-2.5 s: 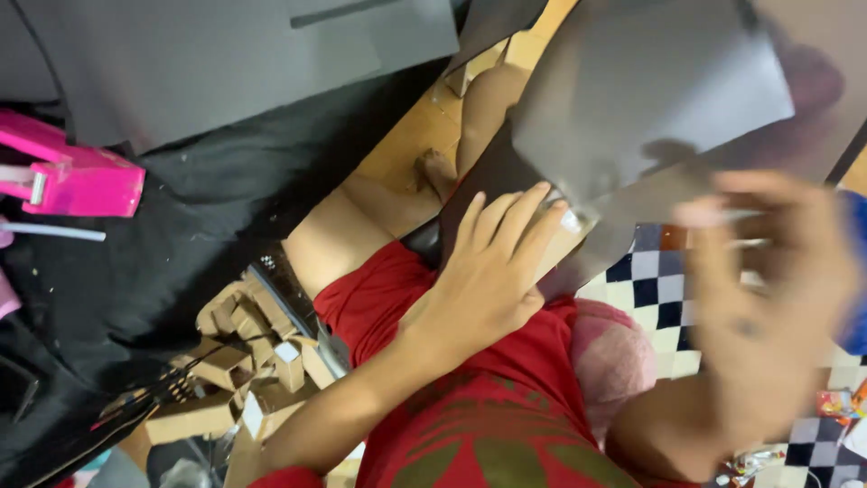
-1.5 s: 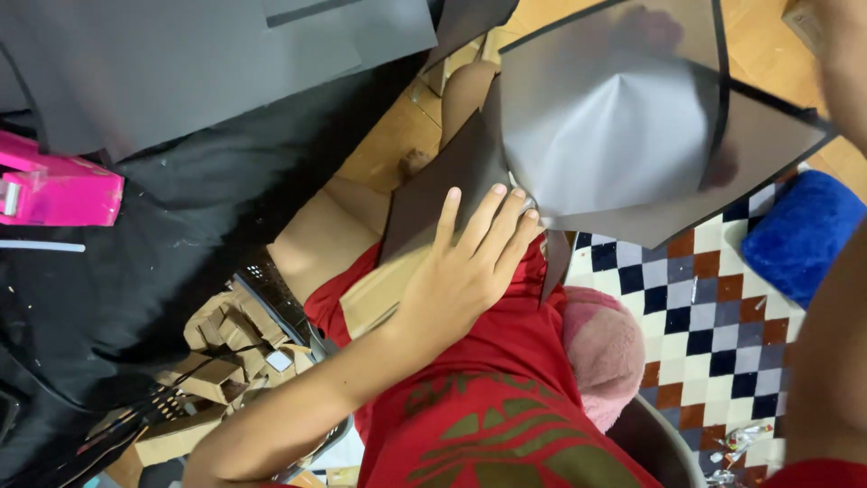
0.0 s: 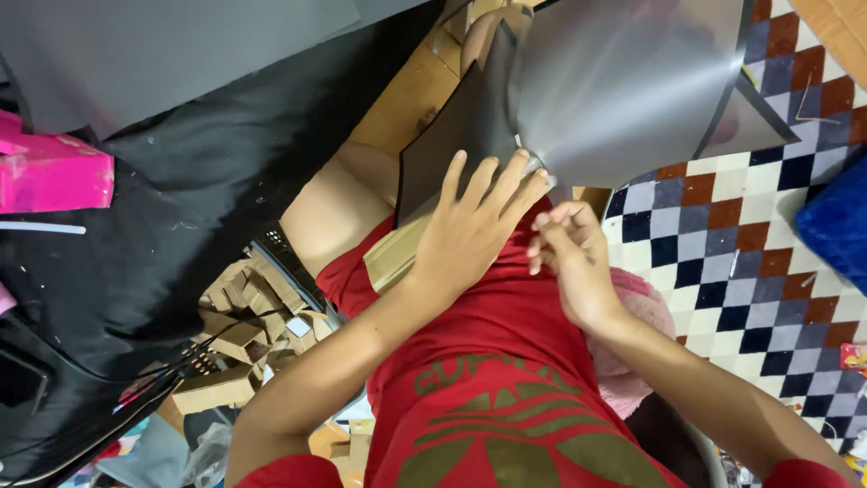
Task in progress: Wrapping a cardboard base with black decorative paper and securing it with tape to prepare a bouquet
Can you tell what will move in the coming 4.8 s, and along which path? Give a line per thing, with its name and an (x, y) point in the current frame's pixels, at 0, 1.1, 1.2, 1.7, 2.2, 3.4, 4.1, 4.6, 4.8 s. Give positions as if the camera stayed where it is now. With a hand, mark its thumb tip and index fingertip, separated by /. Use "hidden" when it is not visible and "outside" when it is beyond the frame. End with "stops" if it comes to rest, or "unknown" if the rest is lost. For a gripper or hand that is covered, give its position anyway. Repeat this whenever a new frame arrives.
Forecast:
cardboard bouquet base with black paper taped on: (528, 160) (517, 167) (518, 168) (520, 171) (512, 166) (552, 147) (545, 182) (623, 158) (654, 150)
left hand: (501, 204)/(543, 172) (485, 250)/(469, 182) (487, 246)/(461, 189) (410, 157)/(390, 150) (512, 1)/(492, 23) (502, 205)/(522, 150) (513, 247)/(526, 177) (578, 201)/(597, 133) (646, 238)/(622, 125)
right hand: (545, 217)/(553, 214) (528, 192)/(534, 152) (528, 195)/(533, 154) (533, 201)/(533, 162) (513, 201)/(533, 164) (536, 135)/(565, 35) (766, 19)/(776, 24) (599, 257)/(701, 197) (642, 241)/(703, 198)

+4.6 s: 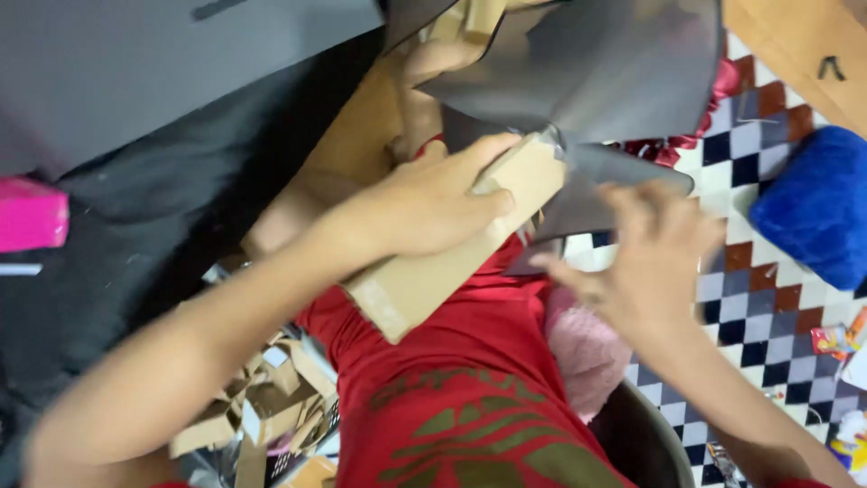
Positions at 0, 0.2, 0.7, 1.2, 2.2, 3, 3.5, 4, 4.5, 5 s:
cardboard bouquet base with black paper taped on: (545, 152) (575, 143) (572, 172) (563, 161) (574, 165) (590, 183) (599, 169) (586, 175) (586, 173) (582, 180)
left hand: (504, 193)/(523, 132) (560, 220)/(543, 122) (546, 251)/(542, 151) (537, 249)/(536, 146) (529, 250)/(532, 148) (561, 246)/(575, 158) (552, 239)/(572, 153) (546, 240)/(567, 162) (551, 236)/(560, 161) (553, 242)/(568, 167)
right hand: (545, 248)/(628, 185) (582, 230)/(634, 186) (766, 157)/(756, 117) (733, 140)/(734, 81) unknown

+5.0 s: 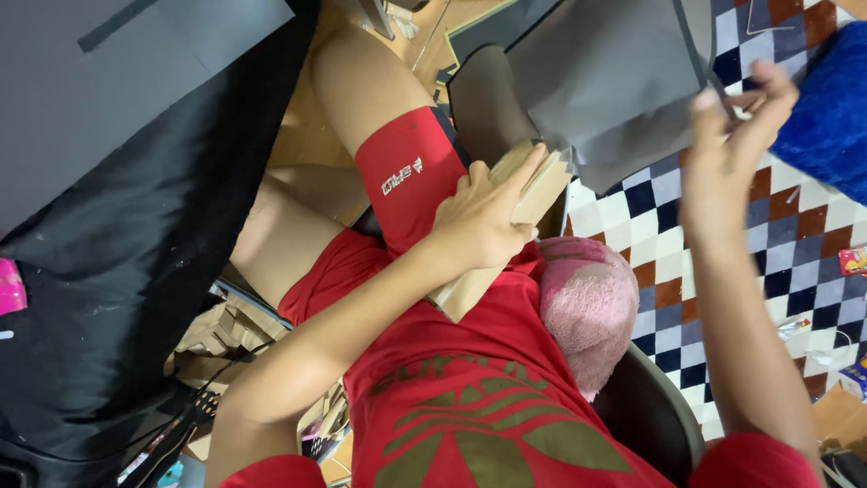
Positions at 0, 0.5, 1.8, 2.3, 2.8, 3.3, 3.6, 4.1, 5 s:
cardboard bouquet base with black paper taped on: (555, 157) (555, 149) (558, 131) (561, 126) (563, 112) (564, 117) (554, 119) (529, 120) (527, 123)
left hand: (532, 229)/(540, 144) (544, 229)/(542, 140) (565, 185)/(554, 124) (561, 188)/(551, 118) (555, 182)/(554, 105) (554, 179)/(561, 101) (540, 180)/(543, 109) (526, 169)/(521, 108) (516, 109)/(507, 103)
right hand: (694, 102)/(734, 73) (552, 184)/(574, 144) (549, 171)/(571, 128) (541, 179)/(577, 123) (555, 201)/(577, 111) (559, 197)/(579, 119) (550, 193)/(565, 121) (551, 194)/(546, 122) (541, 212)/(531, 136)

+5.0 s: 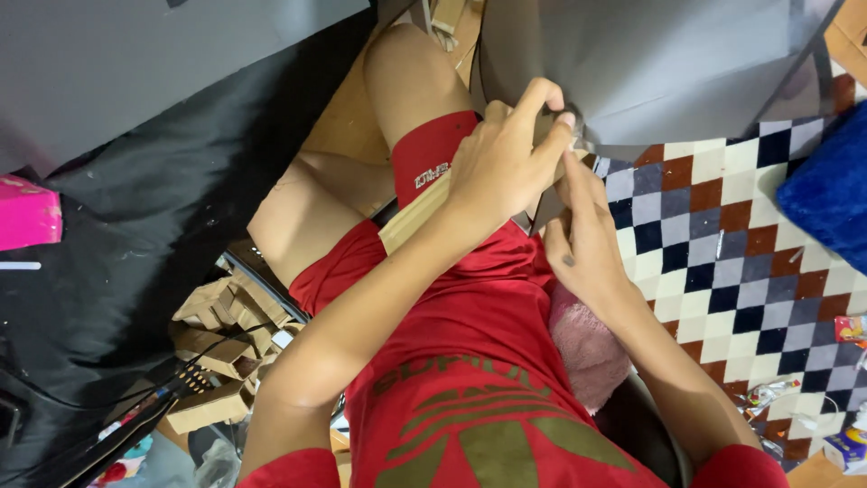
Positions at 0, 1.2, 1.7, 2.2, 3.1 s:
cardboard bouquet base with black paper taped on: (569, 136) (558, 172) (555, 179) (558, 179) (571, 190)
left hand: (564, 120)/(554, 114) (549, 154)/(536, 151) (548, 161)/(534, 157) (549, 162)/(537, 155) (562, 173)/(550, 171)
right hand: (567, 224)/(571, 149) (729, 108)/(784, 44) (758, 41)/(762, 33) (828, 119)/(830, 110) outside

